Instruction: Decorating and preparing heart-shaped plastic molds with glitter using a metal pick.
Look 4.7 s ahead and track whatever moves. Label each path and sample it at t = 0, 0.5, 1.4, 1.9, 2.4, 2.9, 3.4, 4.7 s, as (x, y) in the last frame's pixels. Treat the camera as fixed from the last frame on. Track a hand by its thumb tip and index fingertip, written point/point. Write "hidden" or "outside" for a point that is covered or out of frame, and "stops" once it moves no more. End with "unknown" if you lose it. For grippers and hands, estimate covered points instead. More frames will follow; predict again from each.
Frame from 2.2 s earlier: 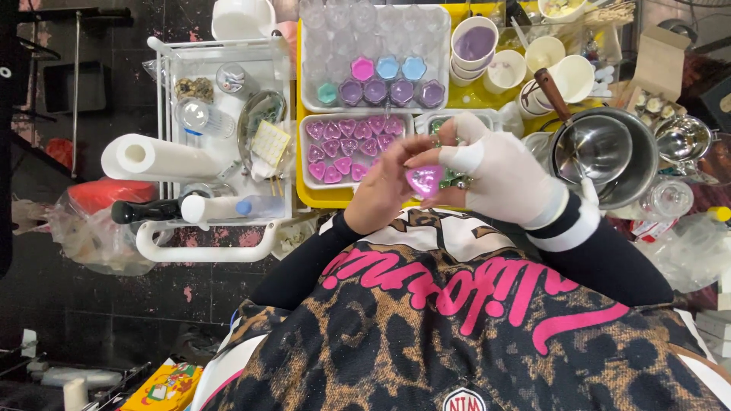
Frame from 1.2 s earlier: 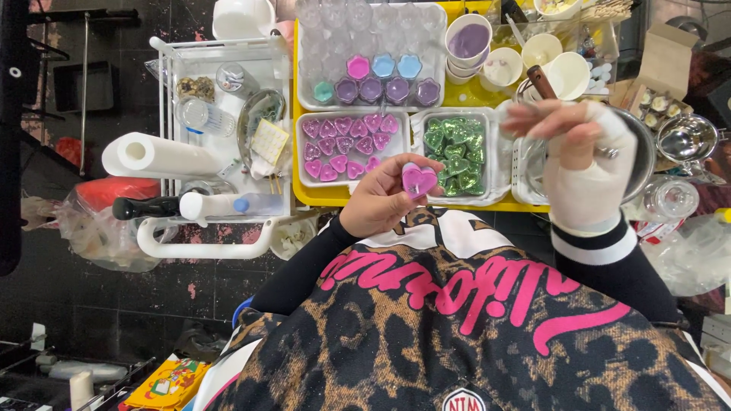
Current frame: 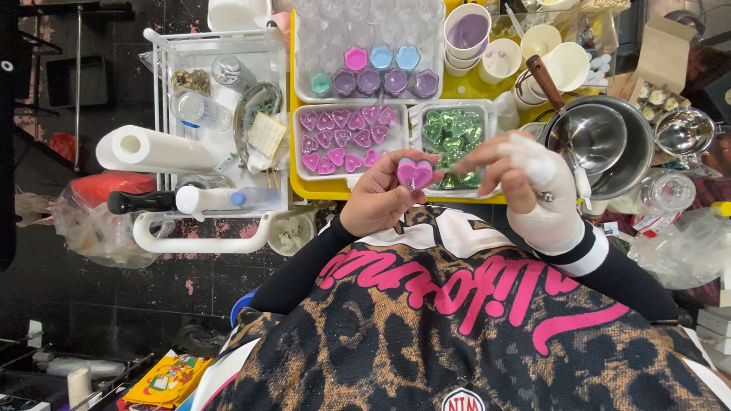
long metal pick: (455, 171) (471, 144) (451, 161) (444, 174) (440, 175) (443, 175) (444, 171) (450, 168)
left hand: (406, 189)/(420, 155) (387, 182)/(428, 152) (374, 164)/(426, 157) (377, 168)/(425, 156) (380, 165)/(426, 156) (386, 168)/(430, 160) (386, 163)/(430, 160) (396, 162)/(442, 150)
right hand: (495, 178)/(486, 200) (520, 173)/(498, 188) (483, 184)/(480, 201) (468, 194)/(470, 202) (457, 203)/(460, 199) (458, 205)/(463, 203) (462, 199)/(465, 201) (464, 194)/(473, 189)

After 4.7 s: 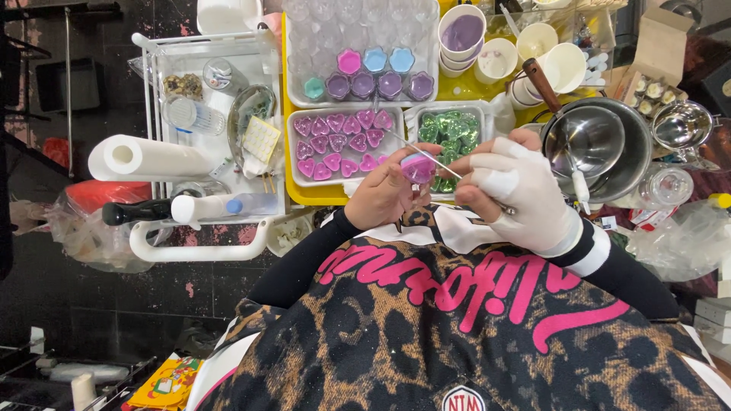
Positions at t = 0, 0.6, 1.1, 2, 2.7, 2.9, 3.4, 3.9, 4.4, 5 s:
pink heart-shaped plastic mold: (418, 169) (419, 168) (417, 170) (409, 171) (409, 172) (409, 171) (410, 169) (413, 162) (378, 164) (337, 162)
long metal pick: (443, 167) (458, 156) (439, 138) (432, 173) (433, 169) (429, 169) (429, 173) (440, 170) (392, 175) (342, 155)
small clear packet of silver glitter: (376, 102) (376, 102) (376, 102) (376, 102) (376, 102) (376, 102) (376, 102) (376, 102) (376, 102) (414, 100)
left hand: (390, 162)/(436, 149) (389, 162)/(434, 148) (397, 146)/(430, 165) (377, 146)/(422, 173) (382, 148)/(423, 177) (381, 147)/(423, 173) (379, 143)/(421, 177) (381, 148)/(428, 165) (344, 158)/(397, 158) (307, 158)/(349, 155)
right hand: (458, 193)/(467, 187) (473, 181)/(475, 190) (433, 209)/(461, 179) (449, 216)/(457, 203) (443, 208)/(445, 198) (436, 212)/(445, 201) (442, 205)/(449, 196) (465, 189)/(466, 191) (405, 215)/(409, 195) (446, 105)/(435, 103)

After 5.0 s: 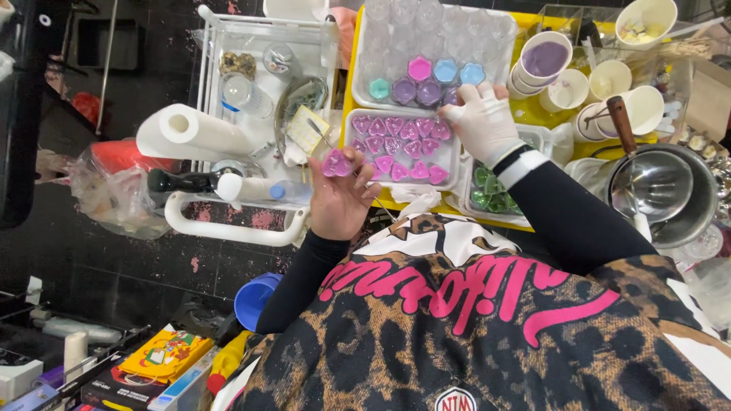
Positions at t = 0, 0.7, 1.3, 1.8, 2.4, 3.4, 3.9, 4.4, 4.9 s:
pink heart-shaped plastic mold: (336, 164) (385, 171) (412, 163) (425, 180) (427, 184) stops
long metal pick: (342, 158) (385, 164) (400, 158) (408, 168) (409, 177) stops
small clear packet of silver glitter: (418, 114) (453, 115) (447, 153) (432, 182) (435, 190) stops
left hand: (307, 156)/(349, 159) (347, 160)/(400, 171) (380, 152)/(436, 148) (399, 168)/(443, 173) (395, 177)/(446, 171) stops
right hand: (454, 122)/(443, 119) (455, 127)/(451, 118) (458, 167)/(467, 147) (458, 188)/(431, 167) (450, 195)/(450, 179) (457, 196)/(449, 182) (462, 192)/(449, 185) (461, 190)/(447, 182) (455, 193)/(446, 182)

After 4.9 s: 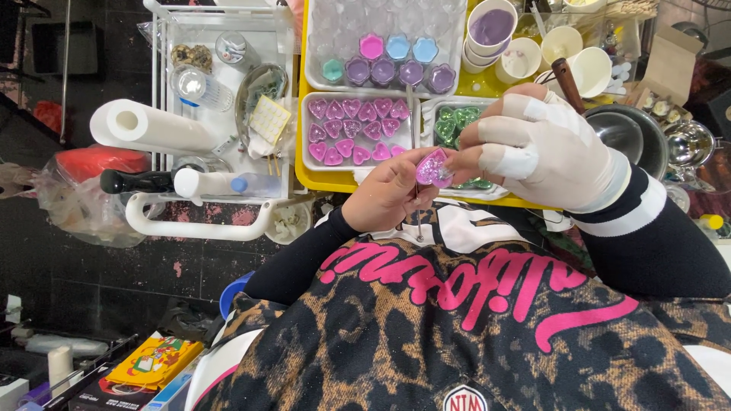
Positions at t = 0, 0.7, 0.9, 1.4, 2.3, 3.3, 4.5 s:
pink heart-shaped plastic mold: (434, 169) (430, 166) (427, 164) (383, 153) (316, 155) (360, 130) (385, 142)
long metal pick: (413, 161) (411, 161) (408, 160) (364, 153) (308, 160) (345, 126) (478, 102)
small clear packet of silver glitter: (450, 170) (452, 163) (446, 162) (440, 121) (403, 76) (354, 74) (354, 74)
left hand: (402, 160)/(451, 155) (399, 161)/(448, 154) (397, 159)/(444, 153) (347, 151)/(400, 136) (282, 162)/(329, 136) (324, 138)/(375, 114) (379, 159)/(386, 124)
right hand: (466, 172)/(456, 161) (457, 177)/(456, 152) (450, 175)/(452, 152) (456, 125)/(431, 121) (413, 86)/(407, 81) (393, 154)/(402, 116) (565, 141)/(507, 145)

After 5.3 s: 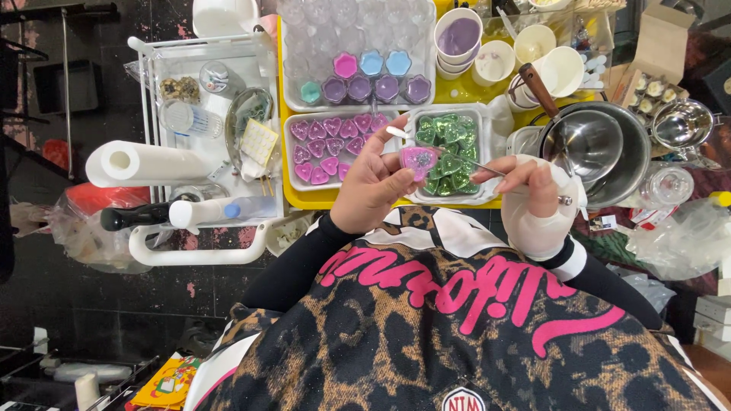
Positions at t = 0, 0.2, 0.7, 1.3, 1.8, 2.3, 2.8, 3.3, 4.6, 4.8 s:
long metal pick: (480, 167) (470, 165) (466, 166) (467, 168) (493, 145) (463, 161) (469, 165) (482, 145) (452, 164) (452, 164)
left hand: (408, 174)/(402, 120) (409, 175)/(401, 121) (406, 176)/(402, 124) (411, 178)/(407, 129) (424, 184)/(419, 128) (428, 178)/(413, 115) (428, 181)/(412, 116) (424, 182)/(423, 131) (401, 174)/(423, 138) (400, 172)/(424, 138)
right hand: (549, 171)/(509, 191) (537, 170)/(498, 190) (525, 172)/(490, 190) (524, 175)/(490, 192) (569, 165)/(523, 181) (529, 176)/(494, 192) (523, 178)/(490, 191) (549, 168)/(510, 187) (496, 186)/(474, 198) (496, 185)/(474, 197)

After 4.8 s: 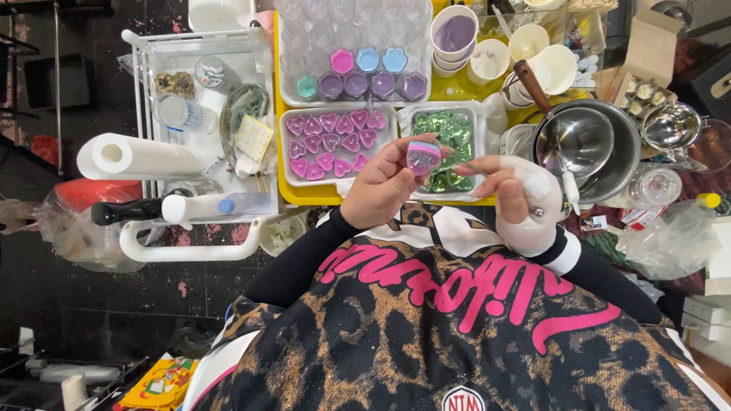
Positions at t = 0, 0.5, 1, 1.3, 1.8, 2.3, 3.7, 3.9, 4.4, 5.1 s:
pink heart-shaped plastic mold: (423, 158) (423, 158) (415, 161) (367, 168) (323, 182) (334, 187) (397, 199) (396, 198) (397, 195) (399, 192)
long metal pick: (459, 162) (461, 157) (480, 140) (478, 162) (453, 151) (482, 143) (463, 198) (459, 199) stops
left hand: (406, 170)/(430, 137) (408, 172)/(431, 138) (400, 172)/(421, 139) (342, 167)/(379, 153) (299, 175)/(345, 165) (308, 174)/(357, 174) (358, 161)/(408, 209) (353, 166)/(408, 209) (353, 163)/(409, 205) (356, 163)/(412, 201)
right hand: (504, 184)/(480, 196) (502, 184)/(480, 195) (546, 174)/(496, 169) (549, 209)/(494, 189) (408, 169)/(423, 147) (427, 169)/(436, 149) (529, 209)/(487, 216) (520, 211)/(481, 220) (512, 219)/(481, 226) (495, 221)/(476, 229)

